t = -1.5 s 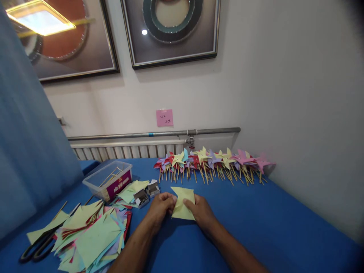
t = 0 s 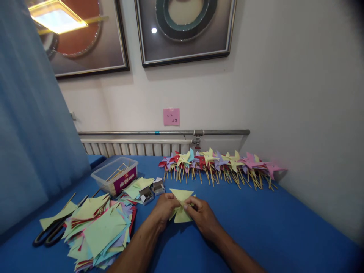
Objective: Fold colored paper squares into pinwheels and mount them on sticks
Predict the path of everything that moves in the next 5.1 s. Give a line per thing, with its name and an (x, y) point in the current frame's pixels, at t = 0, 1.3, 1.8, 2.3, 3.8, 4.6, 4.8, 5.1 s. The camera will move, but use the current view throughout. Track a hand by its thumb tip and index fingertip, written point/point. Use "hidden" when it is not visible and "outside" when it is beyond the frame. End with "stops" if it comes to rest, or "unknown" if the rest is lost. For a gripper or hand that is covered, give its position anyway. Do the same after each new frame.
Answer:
left hand: (181, 205)/(178, 204) (183, 205)/(178, 205) (186, 201)/(180, 206) (182, 200)/(177, 202) (184, 202)/(179, 205) (187, 202)/(181, 204) stops
right hand: (184, 204)/(184, 210) (184, 207)/(187, 211) (186, 205)/(188, 210) (185, 200)/(189, 185) (190, 191)/(189, 200) (185, 199)/(187, 199) (185, 199)/(185, 199) (187, 197)/(186, 199)

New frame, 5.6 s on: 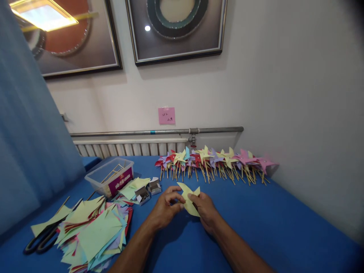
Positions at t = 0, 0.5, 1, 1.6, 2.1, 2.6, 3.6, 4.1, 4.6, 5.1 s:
pale yellow paper pinwheel: (189, 199) (185, 199) (184, 198) stops
left hand: (183, 206)/(185, 204) (180, 199)/(180, 203) (179, 198)/(176, 201) (182, 199)/(177, 201) (181, 197)/(176, 201) (183, 199)/(178, 201) (138, 196)/(140, 198) (143, 195)/(143, 196) (141, 190)/(142, 193) (143, 186)/(144, 189)
right hand: (187, 193)/(186, 195) (182, 195)/(182, 195) (181, 196)/(182, 195) (180, 198)/(179, 194) (183, 192)/(185, 196) (180, 197)/(180, 198) stops

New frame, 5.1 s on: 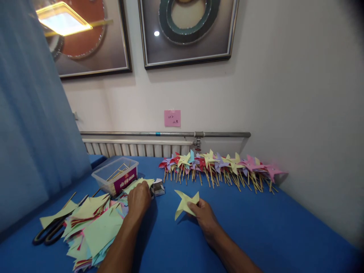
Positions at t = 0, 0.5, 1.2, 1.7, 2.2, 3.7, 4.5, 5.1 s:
small metal pin: hidden hidden (179, 199) (185, 203) (185, 202) hidden hidden hidden
left hand: (148, 187)/(147, 190) (171, 207)/(174, 211) (180, 199)/(181, 199) (188, 203)/(188, 204) (187, 202)/(186, 205) (185, 203)/(183, 205) (185, 202)/(182, 204) (187, 204)/(180, 205)

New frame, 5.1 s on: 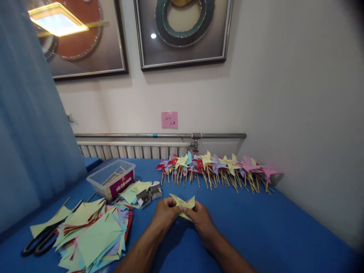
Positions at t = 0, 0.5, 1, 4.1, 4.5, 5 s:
pale yellow paper pinwheel: (184, 206) (183, 208) (183, 209) (186, 205) (189, 199) (188, 200)
thin wooden stick: hidden hidden hidden (164, 190) (168, 201) (172, 193)
left hand: (185, 207)/(178, 208) (184, 210)/(184, 210) (183, 210)/(181, 212) (163, 182)/(163, 181) (167, 189)/(167, 189) (174, 194)/(177, 196)
right hand: (181, 206)/(182, 205) (182, 208)/(185, 206) (181, 209)/(184, 204) (184, 203)/(186, 200) (189, 198)/(192, 197) (187, 200)/(190, 198)

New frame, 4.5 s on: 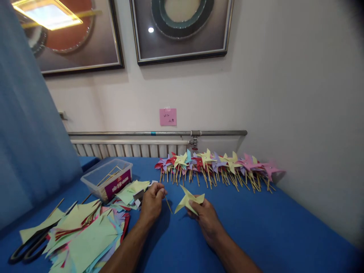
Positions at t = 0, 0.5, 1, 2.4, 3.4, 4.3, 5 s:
pale yellow paper pinwheel: (188, 199) (186, 201) (186, 202) (187, 202) (188, 200) (177, 187) (178, 185)
thin wooden stick: (167, 202) (170, 193) hidden hidden hidden (176, 208) (180, 204)
left hand: (165, 189)/(165, 188) (173, 194)/(175, 196) (182, 205)/(180, 211) (182, 207)/(180, 210) (184, 207)/(182, 211) (181, 200)/(175, 205) (175, 193)/(174, 201)
right hand: (188, 199)/(191, 197) (186, 200)/(189, 198) (185, 201)/(188, 199) (186, 201)/(188, 199) (187, 200)/(189, 198) (189, 195)/(190, 202) (179, 211)/(181, 218)

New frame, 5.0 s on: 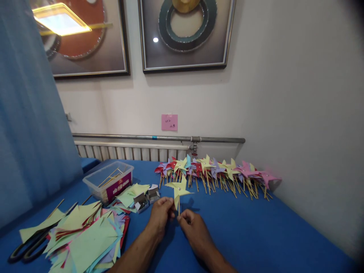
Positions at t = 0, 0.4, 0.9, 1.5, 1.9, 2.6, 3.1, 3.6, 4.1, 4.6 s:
pale yellow paper pinwheel: (179, 189) (182, 188) (202, 180) (230, 168) (230, 170) stops
thin wooden stick: (179, 209) (181, 206) (201, 197) (228, 182) (227, 184) hidden hidden hidden hidden hidden
small metal pin: (180, 189) (181, 188) (201, 180) hidden hidden hidden hidden hidden hidden hidden
pale green paper square: (93, 243) (93, 243) (93, 243) (93, 243) (93, 243) (93, 243) (93, 243) (93, 243) (87, 264) (156, 226)
left hand: (175, 197)/(174, 205) (180, 204)/(176, 211) (180, 210)/(177, 219) (181, 216)/(180, 223) (181, 219)/(180, 224) (176, 215)/(175, 218) (178, 217)/(177, 220) (88, 268)/(92, 255) (87, 264)/(92, 264) (148, 204)/(144, 209)
right hand: (178, 216)/(180, 223) (179, 213)/(182, 222) (203, 203)/(201, 209) (229, 186)/(227, 191) (229, 188)/(227, 191) (164, 259)/(167, 266) unknown

